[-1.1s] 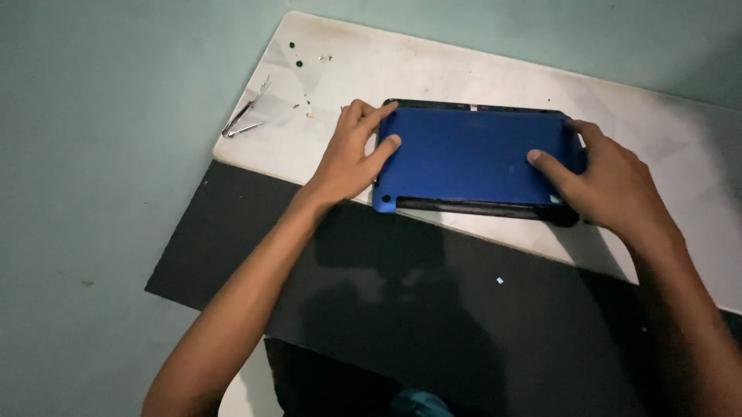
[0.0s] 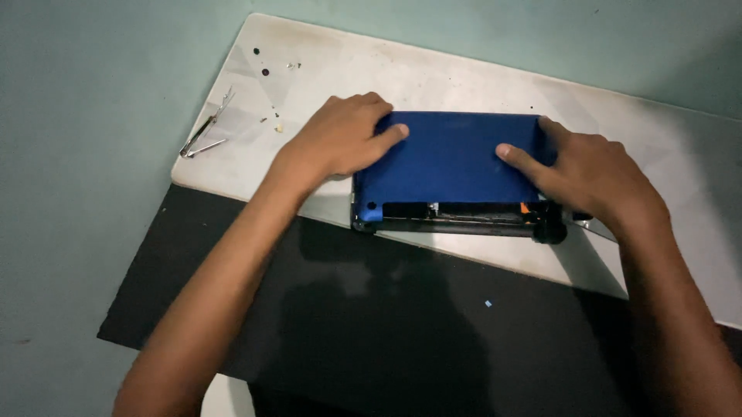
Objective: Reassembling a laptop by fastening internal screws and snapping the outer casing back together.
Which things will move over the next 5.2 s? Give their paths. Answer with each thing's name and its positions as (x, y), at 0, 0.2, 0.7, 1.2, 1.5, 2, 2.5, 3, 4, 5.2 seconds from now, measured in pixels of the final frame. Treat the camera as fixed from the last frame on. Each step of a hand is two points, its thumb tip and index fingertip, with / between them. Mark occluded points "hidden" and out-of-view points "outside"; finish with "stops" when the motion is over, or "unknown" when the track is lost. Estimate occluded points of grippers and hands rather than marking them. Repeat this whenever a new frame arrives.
black laptop body: (458, 220) (458, 220) (458, 220) (458, 220) (458, 220) (458, 220) (458, 220) (458, 220) (458, 220) (449, 233)
left hand: (409, 127)/(394, 119) (425, 130)/(416, 106) (426, 128)/(420, 120) (442, 148)/(432, 111) (438, 139)/(433, 110) (441, 138)/(435, 109) (429, 127)/(437, 106) (433, 136)/(435, 108) (531, 183)/(526, 133) (366, 155)/(339, 138)
right hand: (501, 148)/(542, 118) (503, 145)/(547, 119) (502, 157)/(538, 114) (495, 152)/(539, 124) (493, 155)/(540, 118) (502, 152)/(546, 116) (379, 231)/(397, 171) (375, 238)/(390, 156) (535, 165)/(523, 151) (533, 163)/(568, 170)

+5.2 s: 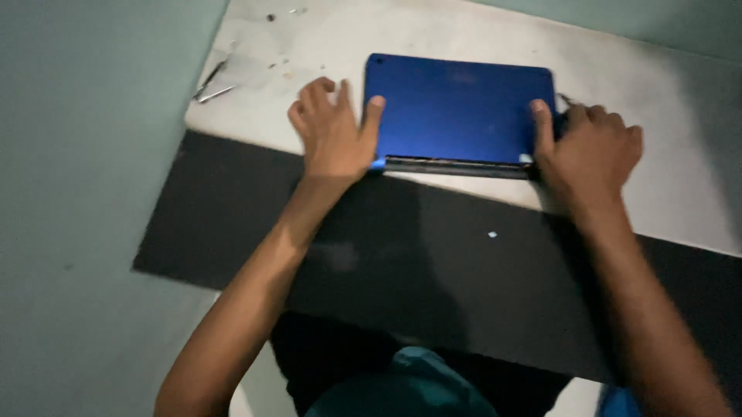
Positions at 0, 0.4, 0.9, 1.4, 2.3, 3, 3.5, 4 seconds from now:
blue laptop bottom cover: (460, 111) (474, 93) (458, 122) (486, 150) (502, 167) (499, 129) (489, 126) (494, 105)
black laptop body: (458, 168) (493, 11) (482, 44) (505, 77) (501, 107) (533, 33) (560, 33) (521, 18)
left hand: (378, 99)/(349, 86) (373, 84)/(355, 54) (368, 65)/(371, 71) (367, 86)/(380, 98) (435, 154)/(409, 69) (516, 69)/(502, 23) (565, 17)/(517, 34) (429, 60)/(414, 69)
right hand: (536, 105)/(569, 114) (573, 104)/(582, 95) (570, 134)/(572, 111) (608, 127)/(592, 150) (582, 148)/(635, 112) (491, 106)/(548, 54) (491, 99)/(565, 78) (536, 59)/(573, 52)

